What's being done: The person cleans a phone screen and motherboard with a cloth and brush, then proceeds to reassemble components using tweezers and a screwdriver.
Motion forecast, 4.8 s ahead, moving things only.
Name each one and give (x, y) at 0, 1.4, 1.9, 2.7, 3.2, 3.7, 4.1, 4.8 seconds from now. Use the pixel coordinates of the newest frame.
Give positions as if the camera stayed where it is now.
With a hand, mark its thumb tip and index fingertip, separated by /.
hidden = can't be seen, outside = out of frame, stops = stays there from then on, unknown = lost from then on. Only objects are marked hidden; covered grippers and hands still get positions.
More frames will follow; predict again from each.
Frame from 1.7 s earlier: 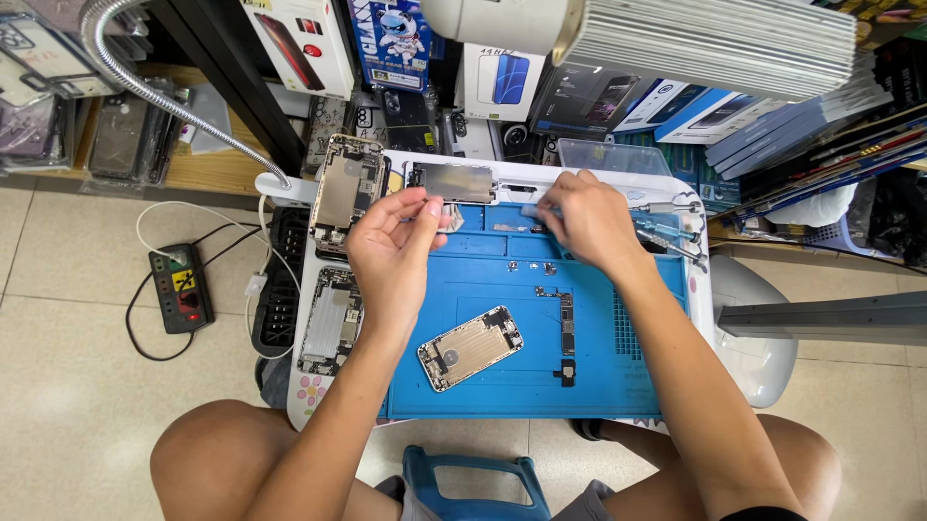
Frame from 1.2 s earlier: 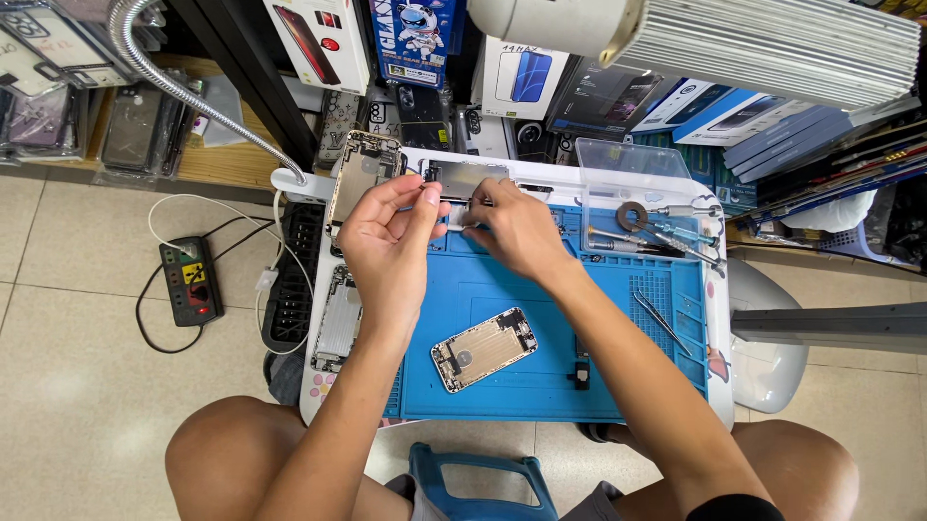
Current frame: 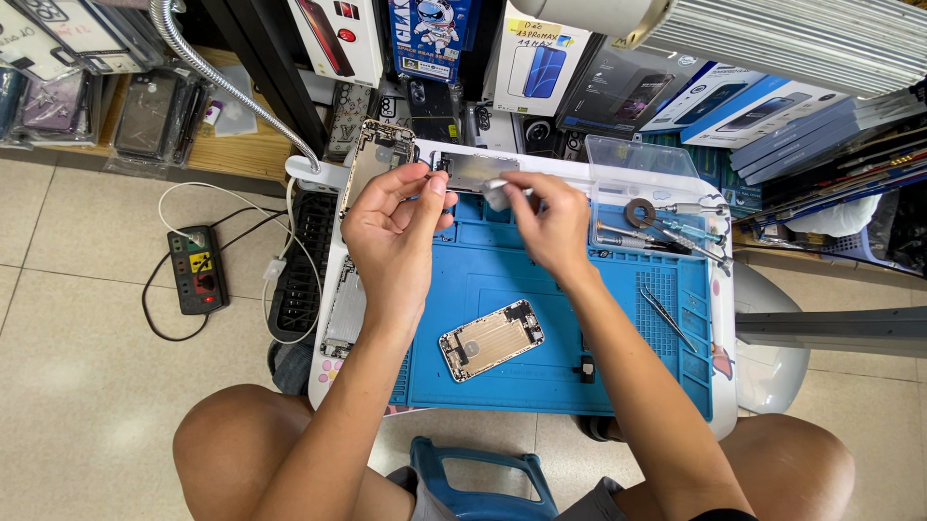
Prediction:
tiny phone component: (439, 171) (475, 180) stops
left hand: (441, 184)/(429, 171) (481, 187)/(467, 174) stops
right hand: (509, 183)/(504, 174) (566, 215)/(571, 209) (567, 209)/(572, 206) (546, 216)/(545, 231) (529, 212)/(519, 227) (567, 195)/(545, 214) (536, 208)/(536, 209) (530, 217)/(521, 211)

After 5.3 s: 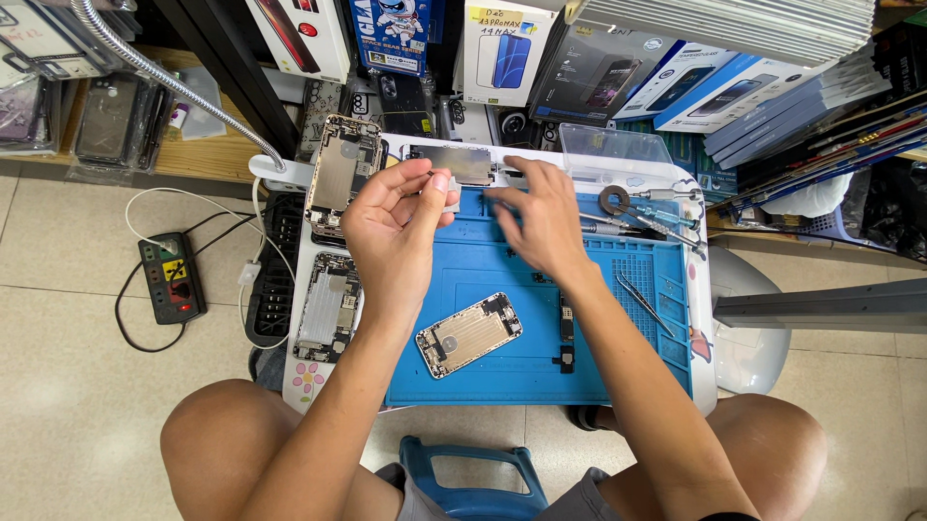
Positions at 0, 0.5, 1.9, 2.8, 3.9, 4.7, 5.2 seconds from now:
tiny phone component: (437, 171) (433, 168) (430, 168) (427, 170) (372, 157) (377, 159) (385, 158)
left hand: (445, 178)/(431, 167) (440, 177)/(427, 165) (437, 177)/(425, 162) (434, 177)/(420, 164) (381, 169)/(369, 153) (386, 170)/(373, 154) (395, 170)/(382, 152)
right hand: (497, 207)/(488, 198) (497, 198)/(499, 196) (483, 200)/(485, 199) (454, 200)/(459, 198) (470, 171)/(467, 165) (434, 202)/(422, 209) (437, 195)/(420, 203)

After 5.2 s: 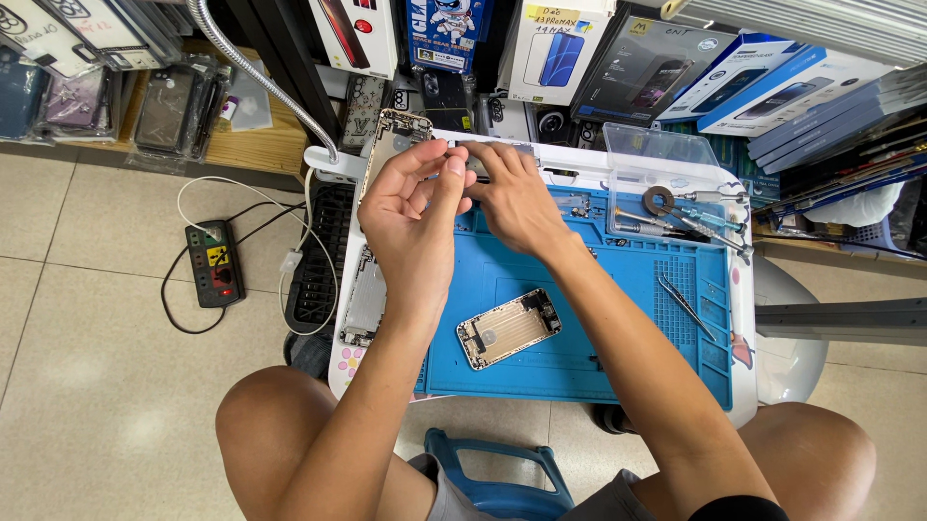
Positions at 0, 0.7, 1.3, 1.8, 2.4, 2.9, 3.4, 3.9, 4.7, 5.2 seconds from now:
small white cloth: hidden hidden (502, 197) (484, 185) (487, 193) stops
dark metal tweezers: (687, 305) (687, 305) (687, 305) (687, 305) (687, 305) (687, 305) (687, 305) (678, 300) (690, 305) (722, 269)
tiny phone component: (452, 151) (458, 152) (456, 152) (452, 148) (452, 149) (464, 154) (526, 192) (543, 217) (542, 215) (529, 195)
left hand: (462, 162)/(448, 144) (465, 161)/(452, 146) (464, 161)/(452, 145) (460, 157)/(449, 144) (460, 157)/(448, 143) (472, 161)/(460, 148) (531, 204)/(519, 184) (546, 226)/(540, 212) (544, 228)/(542, 209) (531, 206)/(526, 189)
right hand: (483, 191)/(466, 198) (484, 199)/(470, 196) (494, 194)/(500, 191) (485, 202)/(488, 200) (501, 179)/(495, 163) (510, 184)/(502, 169) (689, 281)/(694, 279) (672, 296)/(669, 294) (660, 293)/(663, 293) (677, 253)/(687, 233)

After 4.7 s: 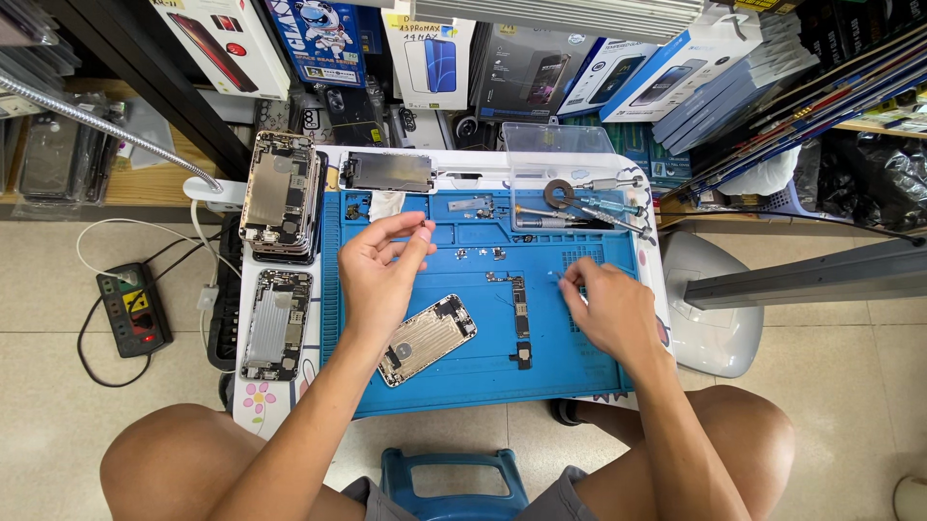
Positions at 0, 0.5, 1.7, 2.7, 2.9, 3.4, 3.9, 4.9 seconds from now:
dark metal tweezers: (582, 294) (595, 254) (585, 222) (559, 244) (530, 280) (525, 291) (527, 303) (517, 307)
tiny phone component: (426, 223) (407, 204) (486, 281) (494, 289) (493, 285) (484, 272) (489, 278) (486, 287)
left hand: (428, 235)/(425, 216) (410, 215)/(404, 198) (483, 293)/(484, 276) (492, 300)/(493, 283) (490, 296)/(492, 280) (482, 278)/(482, 261) (484, 285)/(488, 268) (485, 294)/(487, 281)
right hand: (565, 284)/(571, 284) (569, 243)/(577, 223) (571, 223)/(576, 219) (543, 235)/(545, 232) (522, 266)/(510, 267) (512, 282)/(503, 280) (505, 289)/(491, 273) (497, 293)/(481, 279)

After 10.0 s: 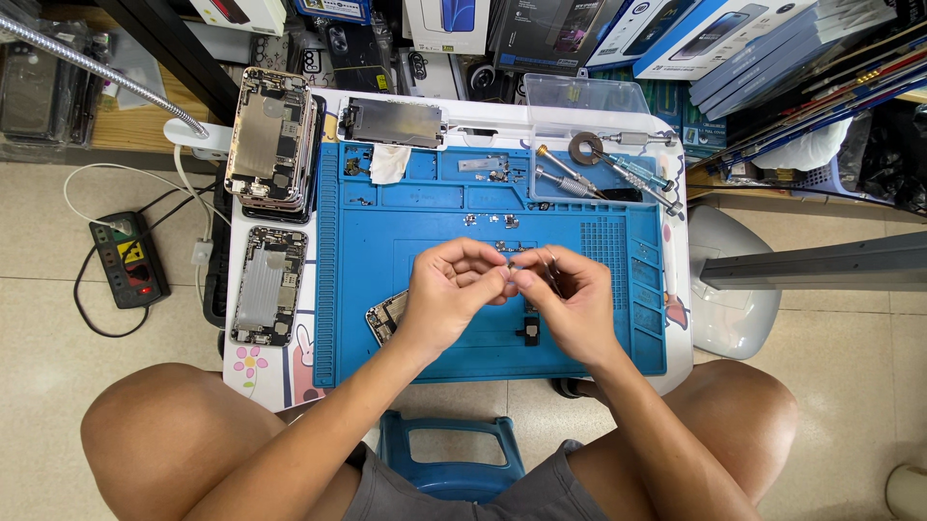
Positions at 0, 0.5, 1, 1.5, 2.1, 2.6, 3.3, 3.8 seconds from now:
dark metal tweezers: (552, 278) (564, 266) (565, 279) (568, 291) (550, 300) (543, 302) stops
left hand: (511, 273)/(508, 260) (511, 270)/(514, 249) (521, 272)/(531, 267) (511, 268)/(523, 262) (504, 269)/(513, 261) stops
right hand: (512, 268)/(505, 257) (527, 267)/(529, 276) (528, 283)/(522, 286) (543, 283)/(540, 282) (524, 286)/(518, 289) (528, 288)/(518, 297) stops

